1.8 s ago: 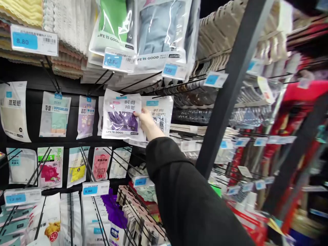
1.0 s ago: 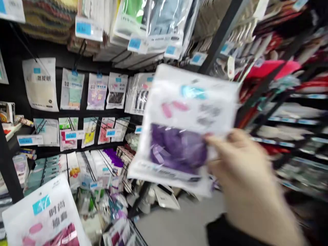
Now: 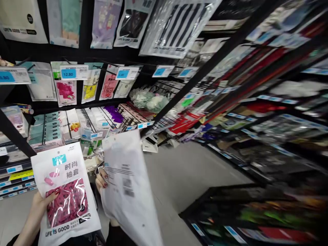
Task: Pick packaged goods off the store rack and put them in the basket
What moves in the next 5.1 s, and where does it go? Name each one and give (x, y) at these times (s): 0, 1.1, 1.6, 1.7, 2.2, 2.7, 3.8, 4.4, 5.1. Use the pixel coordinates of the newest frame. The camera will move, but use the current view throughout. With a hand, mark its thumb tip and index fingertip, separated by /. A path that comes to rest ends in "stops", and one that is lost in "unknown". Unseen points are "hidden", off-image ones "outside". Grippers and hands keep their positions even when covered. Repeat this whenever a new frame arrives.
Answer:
purple sleeve covers packet: (129, 188) (92, 179) (97, 172) (98, 170) (102, 164) (104, 205) hidden (81, 184) (78, 192)
pink dotted sleeve covers packet: (66, 195) (56, 193) (59, 197) (62, 198) (53, 199) (74, 198) (76, 202) (157, 202) (126, 197)
black sleeve covers packet: hidden hidden (86, 190) (86, 197) (76, 198) (97, 200) (50, 169) (62, 193) (56, 197)
left hand: (58, 191)/(55, 186) (63, 189)/(57, 182) (55, 191)/(57, 180) (59, 194)/(63, 181) (56, 200)/(55, 190) (68, 190)/(66, 176) (61, 185)/(65, 183) (52, 184)/(52, 176) (51, 189)/(52, 181)
right hand: (107, 169)/(104, 172) (112, 171)/(110, 168) unknown

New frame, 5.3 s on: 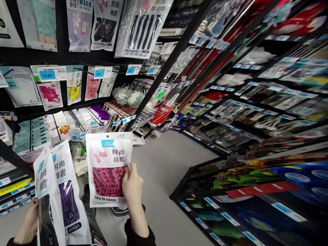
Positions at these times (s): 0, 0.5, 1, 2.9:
purple sleeve covers packet: (70, 195) (83, 191) (82, 199) (57, 198)
pink dotted sleeve covers packet: (109, 171) (92, 182) (88, 184) hidden
black sleeve covers packet: (47, 204) (62, 205) (61, 208) (92, 195)
left hand: (43, 198)/(35, 200) (50, 196)/(48, 184) (54, 198)/(56, 190) (49, 189)/(51, 186)
right hand: (127, 168)/(124, 163) (93, 177)/(91, 176) (87, 185)/(85, 179) (105, 173)/(101, 170)

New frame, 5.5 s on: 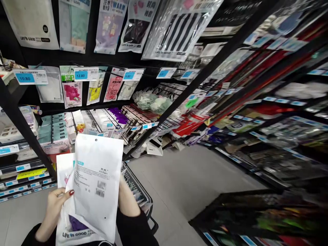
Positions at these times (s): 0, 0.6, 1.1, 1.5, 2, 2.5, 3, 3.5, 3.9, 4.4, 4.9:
purple sleeve covers packet: (71, 217) (61, 183) (62, 182) (63, 183) (62, 184) (59, 184) (57, 186) (58, 187) (60, 187) stops
left hand: (72, 191)/(69, 198) (70, 196)/(65, 203) (72, 195)/(67, 202) (72, 197)/(68, 206) (72, 197)/(68, 207) (70, 197)/(66, 206) (68, 197)/(64, 206) (69, 201)/(65, 209) (71, 201)/(67, 209) (72, 200)/(68, 208) (71, 199)/(67, 206)

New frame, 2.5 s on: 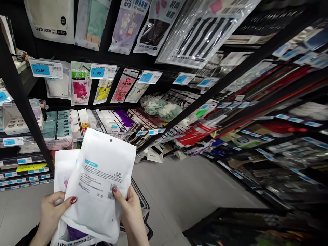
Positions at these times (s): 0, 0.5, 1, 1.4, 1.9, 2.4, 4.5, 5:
purple sleeve covers packet: (64, 182) (62, 183) (63, 184) (64, 185) (66, 184) (65, 183) (91, 201) (86, 209)
black sleeve covers packet: (100, 184) (99, 184) (101, 185) (102, 186) (103, 188) (103, 187) hidden (115, 200)
left hand: (74, 197)/(70, 205) (72, 196)/(68, 205) (73, 200)/(68, 208) (76, 200)/(70, 208) (76, 200)/(71, 207) (75, 198)/(70, 205) (76, 193)/(70, 187) (75, 205)/(79, 188)
right hand: (114, 187)/(114, 175) (112, 186)/(113, 171) (114, 186)/(114, 175) (117, 188)/(115, 177) (120, 189)/(117, 178) (119, 190)/(119, 178) unknown

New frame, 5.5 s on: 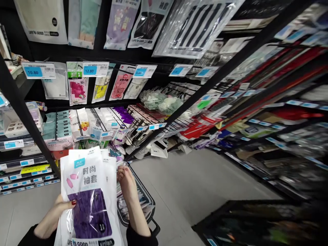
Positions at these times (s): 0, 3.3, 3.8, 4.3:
purple sleeve covers packet: (87, 201) (135, 181) (129, 167) (124, 176)
right hand: (123, 171)/(116, 173) (138, 182)/(138, 182) (125, 170)/(127, 170) (125, 174)/(126, 175)

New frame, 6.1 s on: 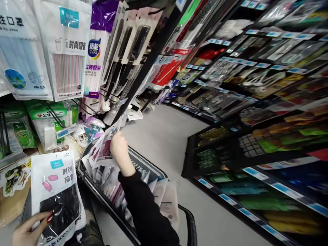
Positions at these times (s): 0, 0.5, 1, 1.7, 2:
pink dotted sleeve covers packet: (105, 147) (98, 152) (101, 152) stops
black sleeve covers packet: hidden hidden (68, 195) (156, 186) (139, 172)
right hand: (118, 140)/(117, 137) (98, 145)/(101, 143) (95, 174)/(92, 160) (162, 188)/(167, 191) (144, 175)/(147, 176)

